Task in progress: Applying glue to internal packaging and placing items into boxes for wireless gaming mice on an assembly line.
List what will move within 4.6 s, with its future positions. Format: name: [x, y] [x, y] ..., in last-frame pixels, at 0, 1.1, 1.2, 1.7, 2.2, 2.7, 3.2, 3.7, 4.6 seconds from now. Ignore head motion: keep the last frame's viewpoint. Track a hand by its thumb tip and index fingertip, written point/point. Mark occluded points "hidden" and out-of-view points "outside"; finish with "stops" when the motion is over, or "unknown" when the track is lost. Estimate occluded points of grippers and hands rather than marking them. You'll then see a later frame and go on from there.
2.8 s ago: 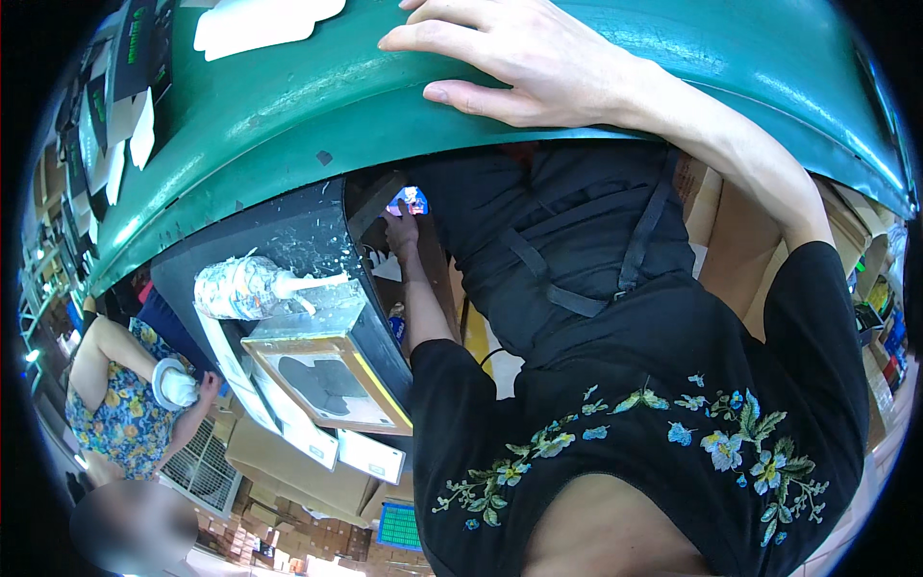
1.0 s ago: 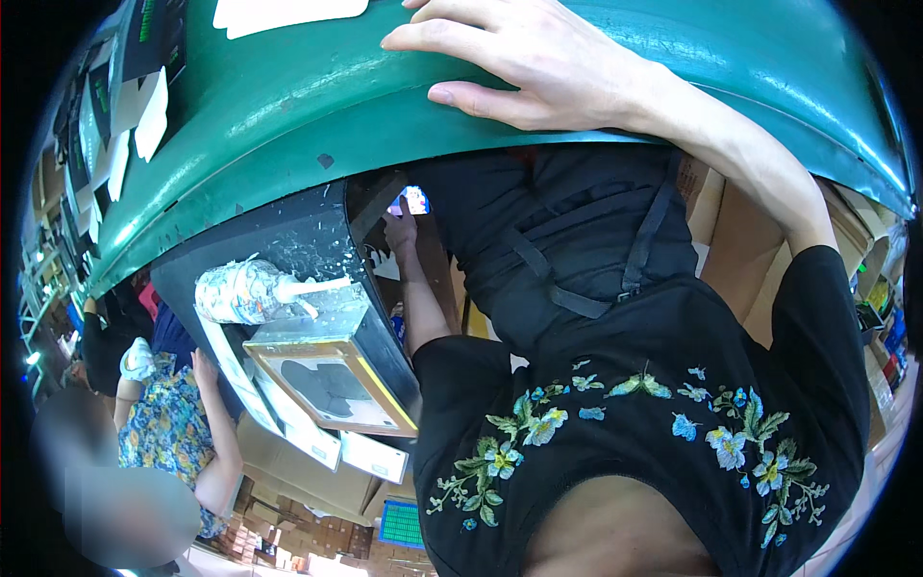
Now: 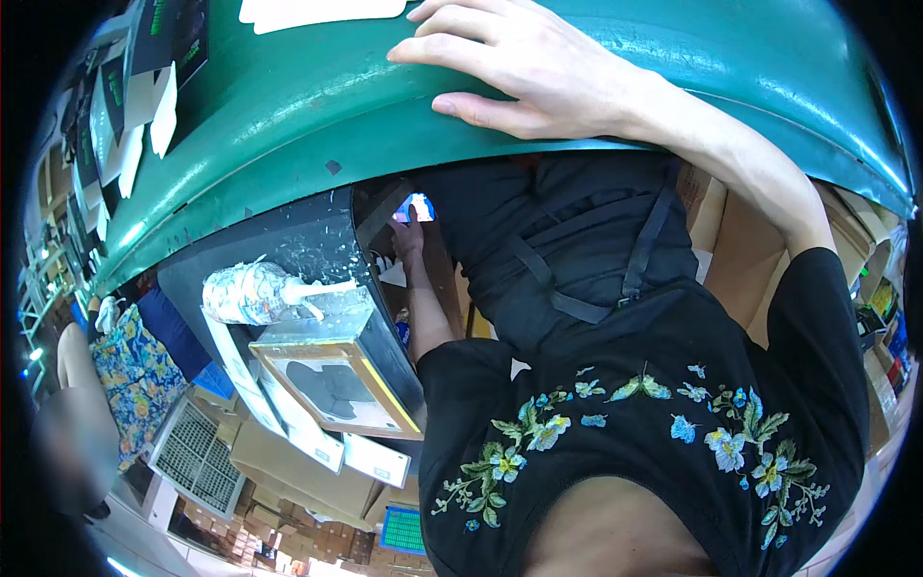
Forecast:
right hand: [444, 104]/[399, 55] [452, 103]/[409, 54] [448, 106]/[403, 56] [447, 106]/[401, 56] [446, 104]/[404, 54] [445, 104]/[399, 54] [444, 107]/[399, 58] [447, 106]/[402, 56] [471, 121]/[424, 76]

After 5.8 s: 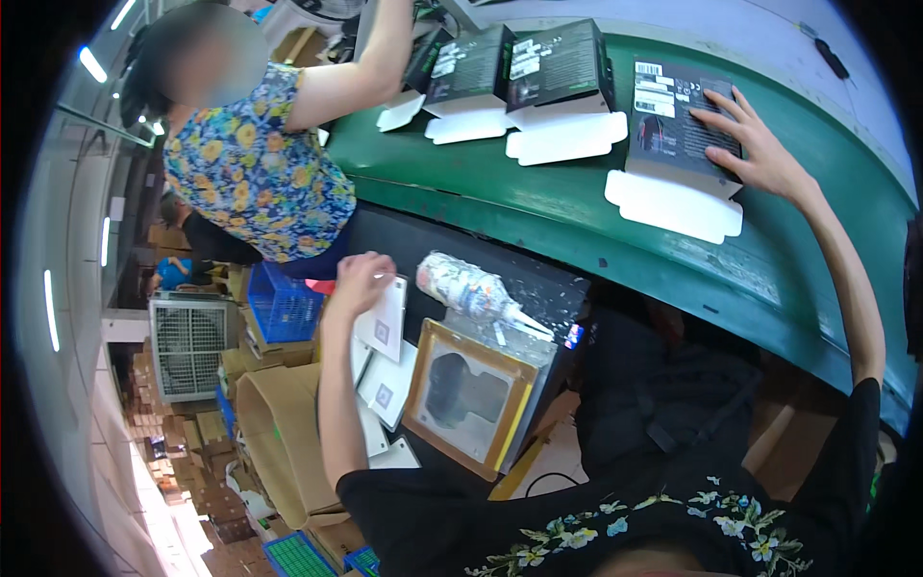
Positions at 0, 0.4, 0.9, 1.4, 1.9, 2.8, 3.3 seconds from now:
glue bottle wrapped in crusted tape: [467, 288] [467, 288] [432, 270] [400, 372] [399, 309] [473, 281] [467, 282]
white packaging insert with gray square: [382, 317] [357, 351] [468, 391] [471, 400] [469, 396] [426, 428] [700, 294]
black mouse box with white flap: [684, 133] [698, 136] [698, 136] [698, 136] [698, 136] [698, 136] [737, 142]
left hand: [387, 280]/[389, 271] [299, 386]/[297, 387] [425, 424]/[429, 426] [427, 424]/[433, 422] [427, 425]/[431, 423] [407, 474]/[382, 455] [651, 323]/[626, 281]
right hand: [714, 153]/[703, 115] [521, 266]/[516, 224] [423, 283]/[432, 257] [414, 401]/[383, 362] [414, 346]/[389, 303] [458, 308]/[457, 253] [692, 81]/[682, 61]

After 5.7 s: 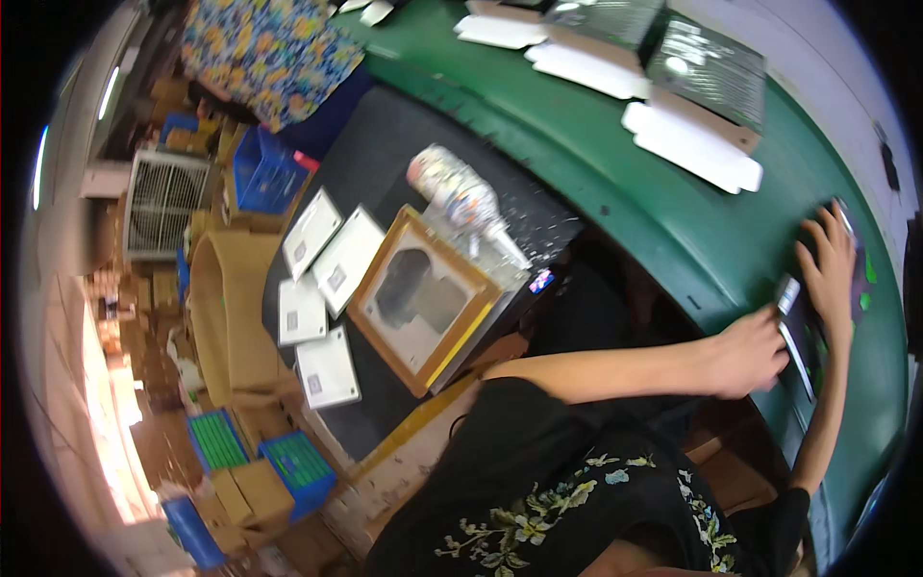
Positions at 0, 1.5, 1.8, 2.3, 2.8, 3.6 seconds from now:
glue bottle wrapped in crusted tape: [459, 193] [352, 193] [363, 253] [364, 202] [386, 202] [465, 197]
white packaging insert with gray square: [348, 260] [423, 306] [430, 315] [426, 310] [423, 310] [485, 331]
black mouse box with white flap: [825, 300] [853, 386] stops
left hand: [765, 383]/[780, 360] [365, 325]/[376, 326] [370, 325]/[380, 317] [367, 325]/[376, 324] [366, 326]/[371, 318] [417, 363]/[391, 321]
right hand: [807, 248]/[811, 223] [346, 146]/[353, 120] [365, 288]/[345, 233] [373, 241]/[355, 184] [390, 236]/[374, 176] [634, 16]/outside

